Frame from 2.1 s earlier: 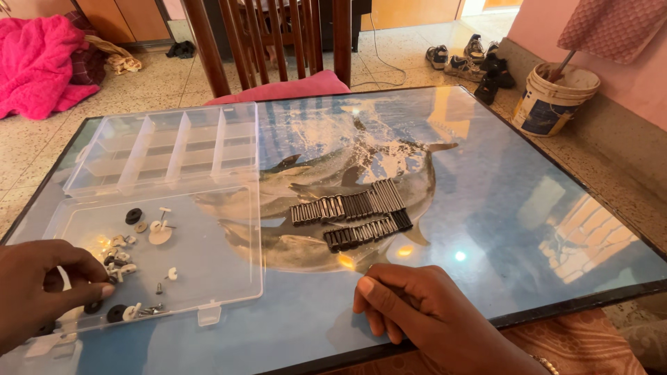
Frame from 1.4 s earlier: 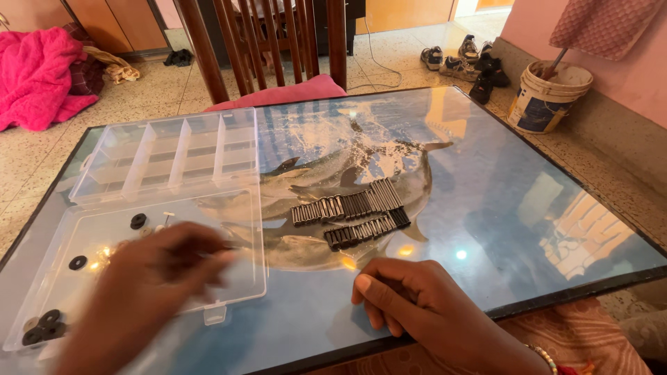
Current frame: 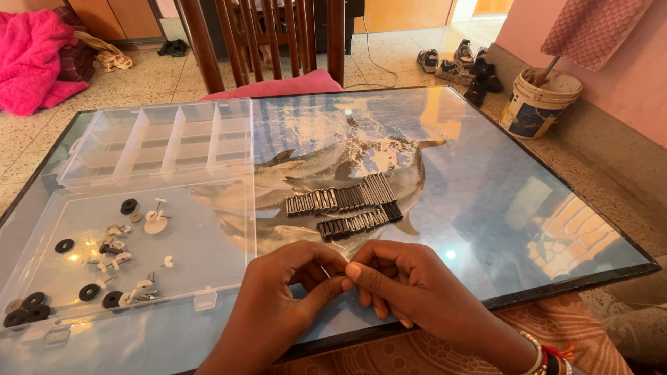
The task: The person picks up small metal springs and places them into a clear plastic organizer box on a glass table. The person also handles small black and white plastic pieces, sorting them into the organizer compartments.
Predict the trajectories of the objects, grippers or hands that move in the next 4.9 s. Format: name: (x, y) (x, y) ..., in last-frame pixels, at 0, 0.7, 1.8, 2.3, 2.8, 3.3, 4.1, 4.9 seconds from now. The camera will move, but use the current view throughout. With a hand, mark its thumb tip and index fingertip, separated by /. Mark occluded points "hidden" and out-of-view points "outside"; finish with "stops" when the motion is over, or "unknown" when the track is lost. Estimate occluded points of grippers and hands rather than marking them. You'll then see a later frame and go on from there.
black screw: hidden hidden (345, 266) (346, 263) (329, 244) (315, 228) stops
left hand: (347, 285)/(343, 263) (342, 282)/(346, 266) (341, 276)/(339, 257) (343, 288)/(340, 252) (312, 243)/(303, 223) (314, 240)/(307, 226) stops

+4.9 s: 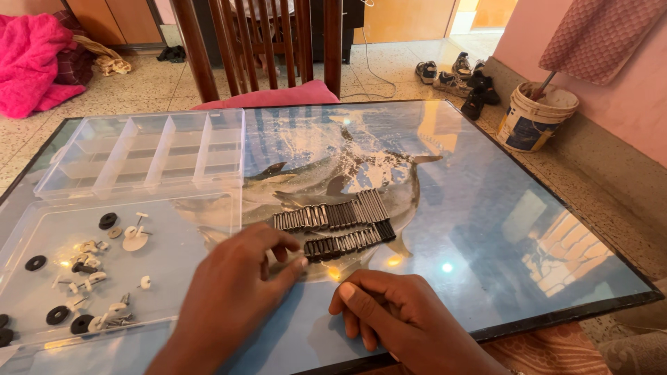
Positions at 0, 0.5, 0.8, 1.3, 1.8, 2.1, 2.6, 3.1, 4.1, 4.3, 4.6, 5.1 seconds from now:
dark metal screw: (84, 269) (84, 269) (90, 268) (115, 245) (335, 294) (339, 292) (341, 288) (339, 293) (299, 247) (277, 237) (287, 243) (301, 251)
left hand: (302, 261)/(296, 248) (53, 275)/(52, 258) (81, 281)/(73, 271) (98, 254)/(90, 249) (340, 307)/(326, 292) (335, 301)/(334, 281) (336, 298)/(336, 283) (343, 311)/(339, 287) (290, 249)/(285, 241) (271, 234)/(268, 224) (289, 244)/(291, 234) (291, 249)/(290, 240)
right hand: (347, 293)/(340, 317) (347, 294)/(342, 320) (348, 291)/(340, 319) (347, 292)/(339, 321) (347, 304)/(340, 290) (351, 301)/(342, 290) (350, 293)/(341, 287) (347, 293)/(346, 299) (369, 263)/(358, 301) (367, 263)/(358, 306) (366, 268)/(359, 311) (363, 275)/(356, 315)

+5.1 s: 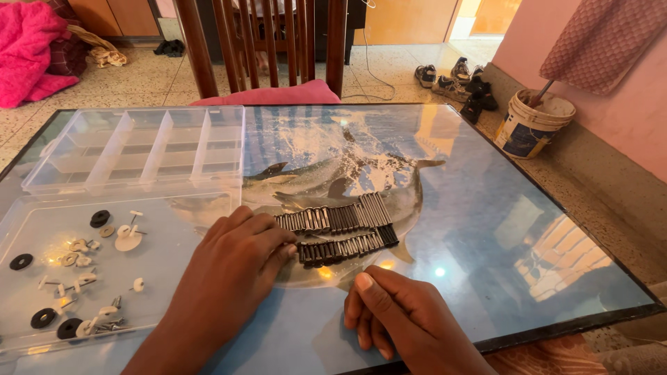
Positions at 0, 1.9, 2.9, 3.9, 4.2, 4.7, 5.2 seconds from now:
black rubber washers: (99, 219) (99, 219) (98, 219) (132, 276) (146, 281) stops
white cable clip with nail: hidden hidden hidden hidden (128, 255) (132, 258) (166, 151)
left hand: (291, 251)/(290, 242) outside outside (4, 247)/(10, 249) (4, 248)/(9, 254) (3, 255)/(12, 258) (5, 261)/(12, 266)
right hand: (364, 280)/(356, 321) (318, 285)/(320, 294) (73, 238)/(76, 204) (58, 284)/(80, 238) (122, 267)/(129, 237) (141, 271)/(139, 256) (174, 161)/(185, 153)

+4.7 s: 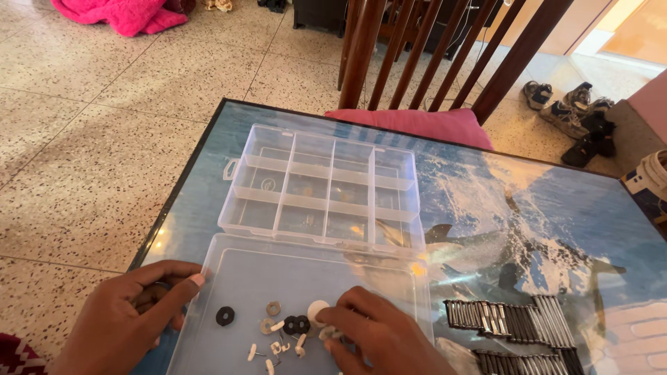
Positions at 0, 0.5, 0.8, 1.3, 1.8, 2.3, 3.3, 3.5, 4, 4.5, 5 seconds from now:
white cable clip with nail: (328, 333) (379, 228) (377, 220) stops
white cable clip with nail: (300, 343) (300, 343) (300, 343) (339, 281) (379, 216) (394, 213) stops
bunch of white cable clips: (271, 353) (271, 353) (271, 353) (271, 353) (271, 353) (271, 353) (262, 340) (265, 340) (271, 342) (279, 360) (273, 356)
left hand: (195, 285)/(192, 280) (189, 285)/(186, 284) (189, 275)/(188, 274) (193, 270)/(188, 272) (210, 246)/(216, 233) (259, 271)/(269, 260) (226, 279)/(229, 270) (222, 271)/(228, 262) (226, 270)/(230, 261) (230, 263)/(238, 260) (231, 264)/(238, 263)
right hand: (334, 348)/(328, 327) (380, 236)/(384, 224) (350, 258)/(348, 246) (301, 345)/(302, 338) (374, 218)/(375, 203) (271, 358)/(276, 328) (247, 363)/(257, 320) (255, 356)/(259, 338) (261, 357)/(266, 324) (278, 359)/(273, 344) (272, 367)/(272, 352)

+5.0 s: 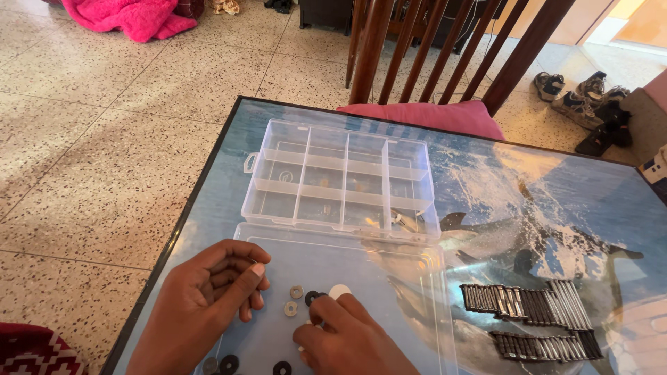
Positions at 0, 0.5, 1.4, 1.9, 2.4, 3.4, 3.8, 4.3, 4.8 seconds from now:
bunch of white cable clips: (302, 351) (308, 349) (320, 346) (411, 211) (407, 216) stops
right hand: (302, 361)/(301, 348) (311, 347)/(312, 341) (314, 348)/(314, 343) (408, 210)/(413, 204) (410, 309)/(397, 291) (365, 369)/(369, 371) (378, 367)/(364, 352) (335, 372)/(329, 371) (335, 374)/(328, 372)

